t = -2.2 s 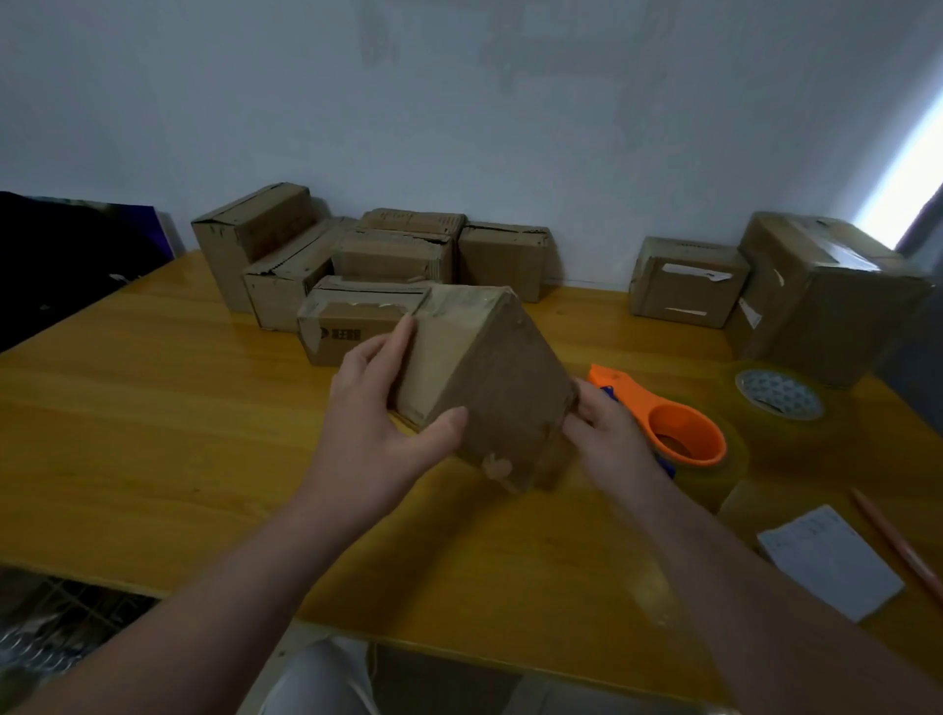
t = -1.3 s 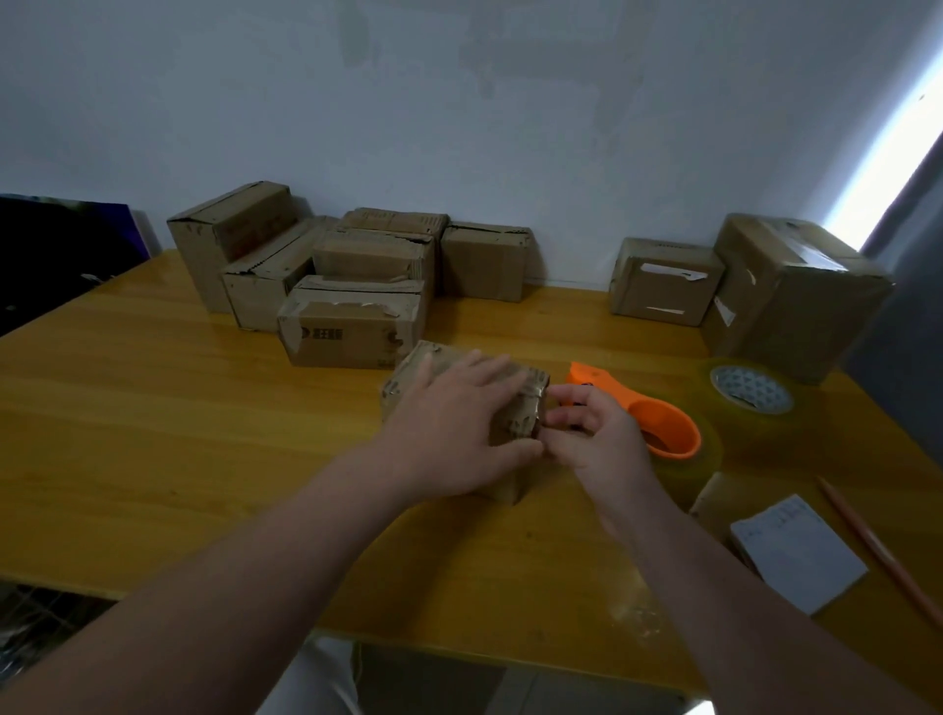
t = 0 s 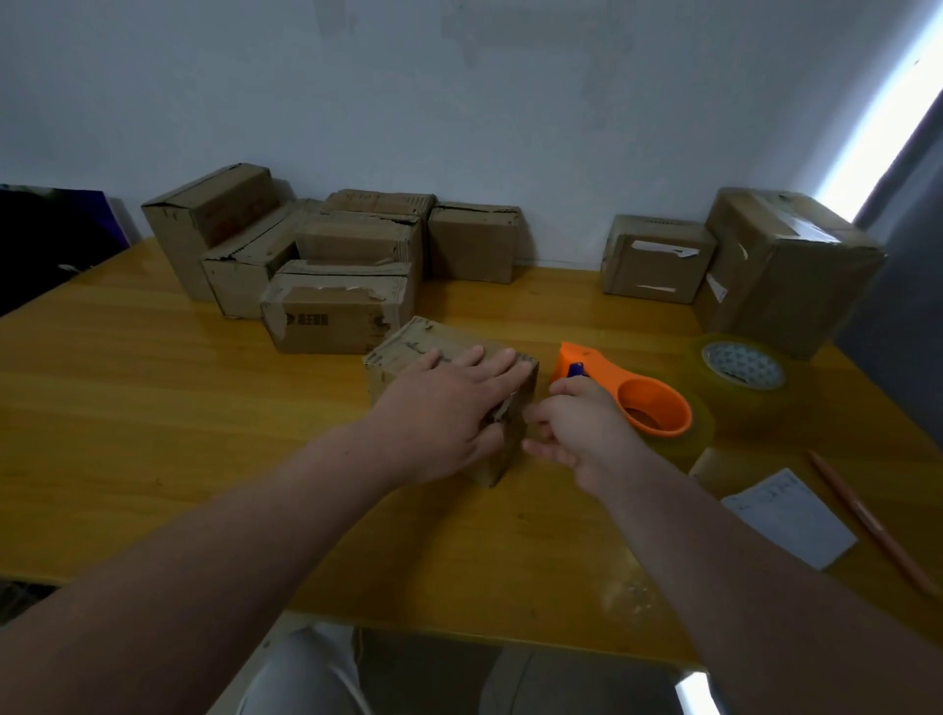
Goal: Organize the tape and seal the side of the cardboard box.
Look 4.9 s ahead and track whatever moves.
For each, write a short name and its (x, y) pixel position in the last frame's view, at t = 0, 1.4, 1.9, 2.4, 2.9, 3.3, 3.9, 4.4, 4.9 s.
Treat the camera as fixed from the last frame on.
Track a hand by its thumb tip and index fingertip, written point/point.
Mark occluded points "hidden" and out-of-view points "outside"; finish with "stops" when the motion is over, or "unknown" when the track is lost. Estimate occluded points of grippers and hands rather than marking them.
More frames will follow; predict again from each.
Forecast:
small cardboard box with torn edge: (449, 395) (490, 377) (487, 378) (487, 378) (487, 378) (487, 378) (481, 375) (463, 359) (469, 368)
orange and blue tape dispenser: (638, 402) (630, 352) (627, 362) (672, 400) (664, 401) (634, 426) (622, 428) (568, 440) (620, 442)
left hand: (510, 418)/(536, 349) (488, 393)/(505, 388) (508, 313)/(514, 319) (408, 347)/(407, 356) (408, 365)/(410, 384) (427, 392)/(432, 409) (425, 381)/(425, 346) (467, 423)/(489, 348) (455, 415)/(492, 340)
right hand: (519, 416)/(533, 389) (627, 370)/(662, 290) (661, 402)/(662, 287) (701, 419)/(651, 326) (700, 427)/(644, 338) (654, 452)/(616, 363) (631, 456)/(602, 360) (572, 467)/(555, 367) (625, 470)/(602, 354)

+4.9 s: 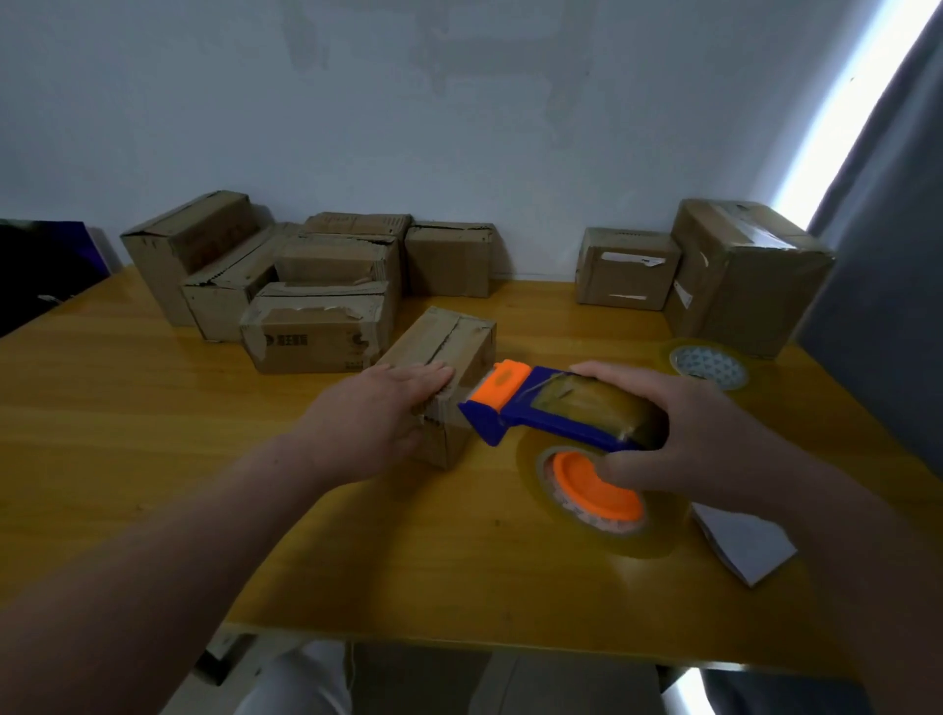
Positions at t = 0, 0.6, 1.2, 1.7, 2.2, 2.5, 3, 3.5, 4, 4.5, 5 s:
small cardboard box with torn edge: (441, 380) (438, 377) (436, 381) (405, 380) (425, 476) (418, 488) (430, 482) (428, 478) stops
orange and blue tape dispenser: (579, 444) (547, 452) (586, 438) (580, 415) (574, 406) stops
left hand: (429, 426)/(462, 353) (434, 391)/(463, 343) (427, 396)/(460, 349) (421, 304)/(438, 299) (486, 362)/(495, 365) (463, 348)/(462, 313) (455, 450)/(470, 433) (448, 453)/(470, 437) (447, 457)/(477, 440) (421, 408)/(387, 316) (422, 403)/(462, 345)
right hand: (585, 471)/(561, 361) (538, 441)/(506, 396) (549, 427)/(561, 366) (548, 439)/(544, 366) (496, 407)/(464, 388) (494, 426)/(470, 413) (501, 421)/(478, 397) (475, 407)/(468, 398) (499, 369)/(526, 436) (469, 358)/(470, 371) (481, 357)/(479, 380)

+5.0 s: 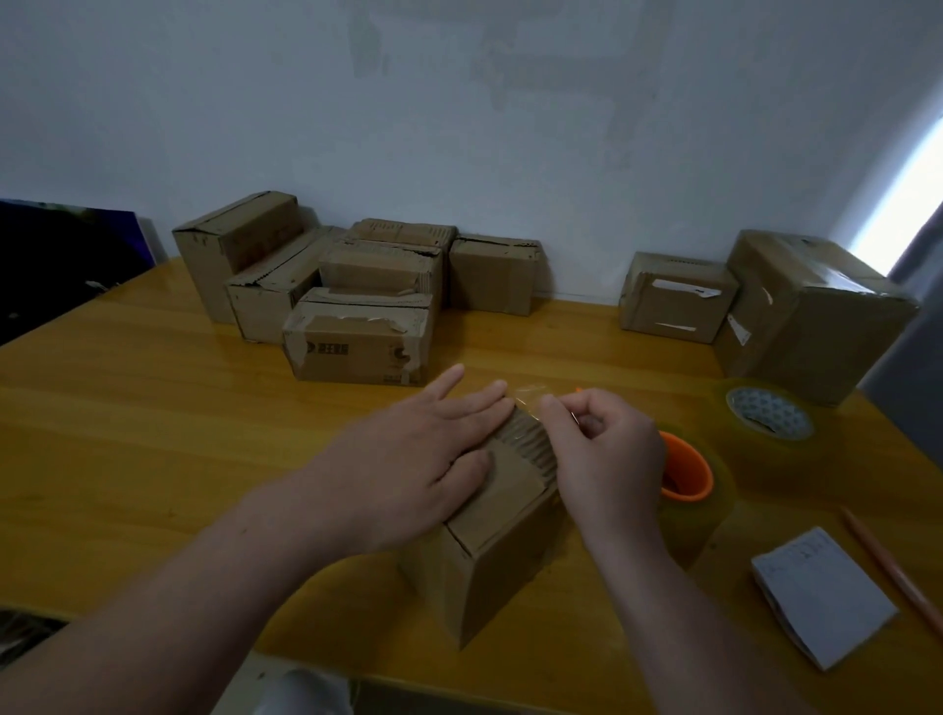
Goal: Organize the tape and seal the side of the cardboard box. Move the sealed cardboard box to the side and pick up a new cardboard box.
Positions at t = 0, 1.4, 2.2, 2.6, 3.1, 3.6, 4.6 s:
small cardboard box with torn edge: (483, 519) (487, 529) (489, 527) (471, 459) (476, 451) (478, 417) (666, 316)
left hand: (495, 449)/(527, 380) (459, 448)/(481, 436) (557, 521)/(519, 414) (472, 414)/(450, 308) (421, 495)/(427, 385) (424, 446)/(422, 342) (493, 290)/(509, 248)
right hand: (543, 393)/(542, 419) (515, 475)/(484, 402) (585, 436)/(606, 466) (535, 450)/(536, 382) (521, 462)/(532, 401) (469, 440)/(462, 328) (655, 313)/(618, 263)

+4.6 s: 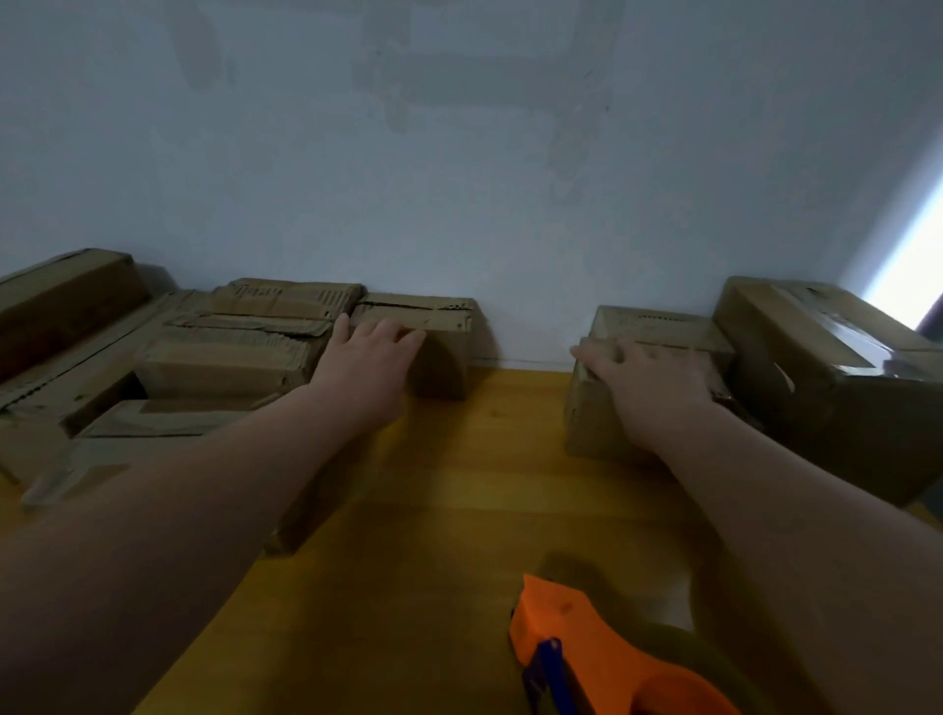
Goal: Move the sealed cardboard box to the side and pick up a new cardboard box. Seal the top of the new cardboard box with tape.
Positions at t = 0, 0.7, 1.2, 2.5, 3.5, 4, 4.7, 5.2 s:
orange and blue tape dispenser: (626, 671) (626, 671) (626, 671) (628, 693) (663, 609) (597, 570) (530, 633) (516, 654)
small plain cardboard box: (414, 345) (418, 345) (418, 342) (318, 646) outside outside outside outside
left hand: (403, 381)/(425, 319) (417, 360)/(431, 316) (401, 350)/(412, 295) (350, 592)/(316, 407) outside outside (193, 690)/outside outside/(250, 709)
right hand: (631, 404)/(574, 334) (608, 415)/(578, 328) (487, 379)/(483, 337) outside (656, 712)/(704, 614) outside/(529, 575) outside/(376, 672) outside

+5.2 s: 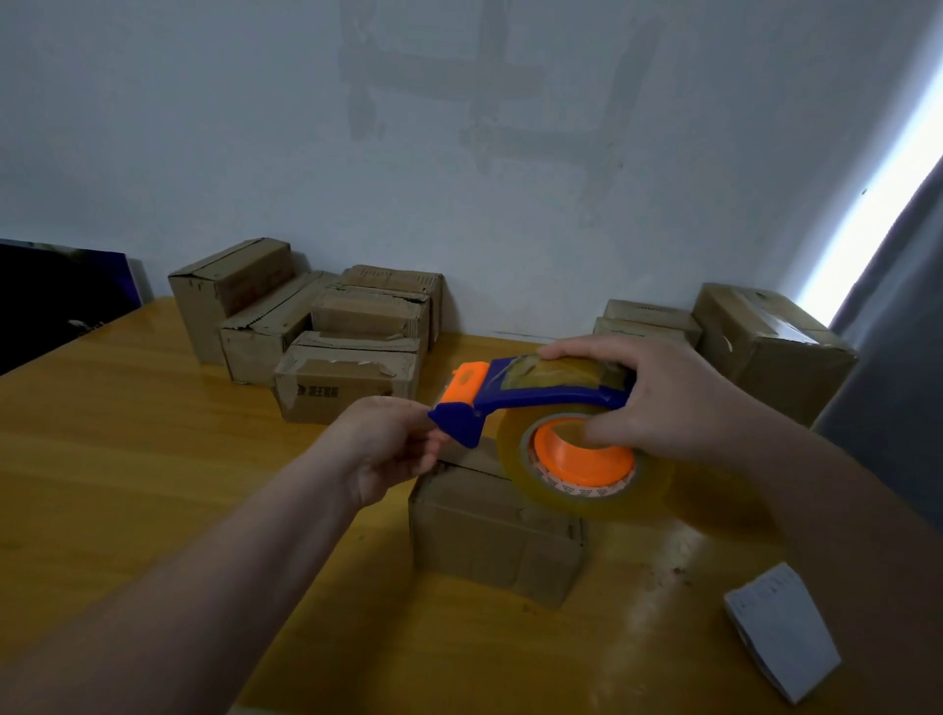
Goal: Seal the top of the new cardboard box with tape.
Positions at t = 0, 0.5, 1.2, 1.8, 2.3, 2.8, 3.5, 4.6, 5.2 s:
orange and blue tape dispenser: (563, 422) (596, 440) (570, 443) (569, 442) (563, 441) (635, 484) (641, 487) (584, 518) (580, 529)
small plain cardboard box: (498, 519) (498, 519) (498, 519) (497, 531) (507, 525) (523, 520) (513, 518) (448, 485) (458, 490)
left hand: (441, 420)/(454, 421) (414, 424)/(419, 433) (427, 459)/(428, 481) (464, 485)/(455, 433) (500, 501)/(495, 450) (509, 499)/(482, 418) (563, 543)/(514, 431) (528, 558)/(503, 432) (527, 559)/(515, 444)
right hand: (568, 428)/(532, 349) (583, 442)/(535, 372) (540, 431)/(494, 381) (532, 429)/(487, 384) (542, 431)/(503, 375) (661, 492)/(616, 420) (647, 491)/(610, 419) (613, 558)/(583, 455) (599, 576)/(589, 461)

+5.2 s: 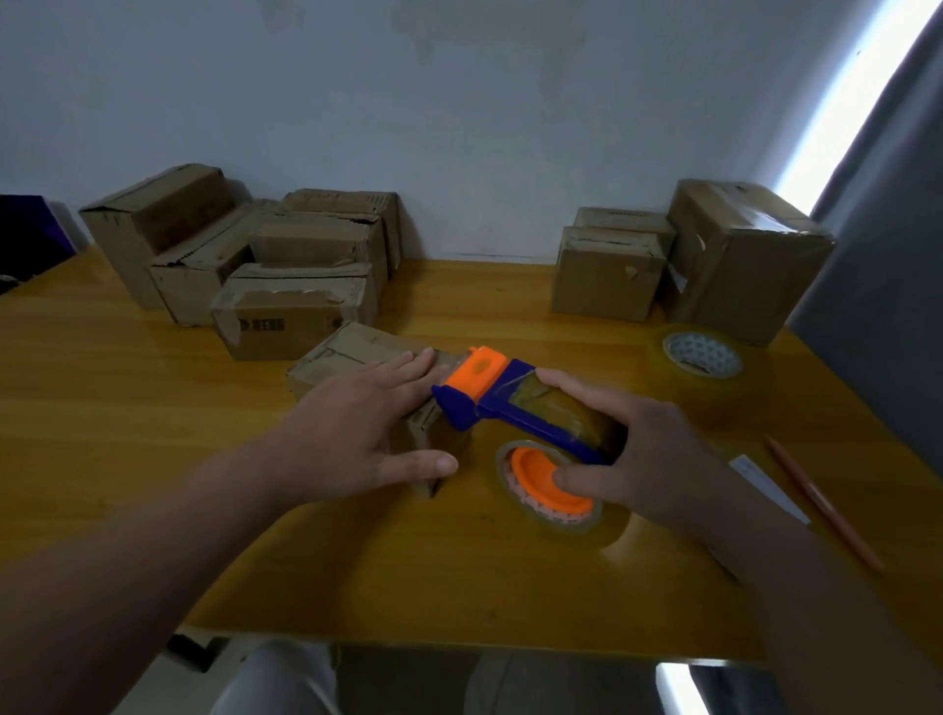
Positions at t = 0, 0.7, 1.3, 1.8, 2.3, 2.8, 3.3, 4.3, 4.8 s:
orange and blue tape dispenser: (538, 439) (570, 459) (588, 450) (592, 424) (596, 425) (596, 428) (566, 386) (603, 391) (574, 418)
small plain cardboard box: (376, 401) (386, 400) (381, 392) (398, 382) (430, 387) (423, 377) stops
left hand: (458, 465)/(457, 356) (464, 459)/(475, 365) (499, 481)/(481, 367) (504, 484)/(485, 429) (456, 413)/(488, 339) (442, 404)/(474, 342) (462, 322)/(463, 344) (343, 354)/(343, 372) (358, 377)/(358, 395)
right hand: (541, 478)/(528, 364) (551, 454)/(504, 377) (555, 431)/(538, 382) (559, 405)/(572, 338) (566, 419)/(595, 353) (585, 436)/(590, 359) (571, 429)/(579, 317) (622, 408)/(577, 323) (591, 435)/(544, 353)

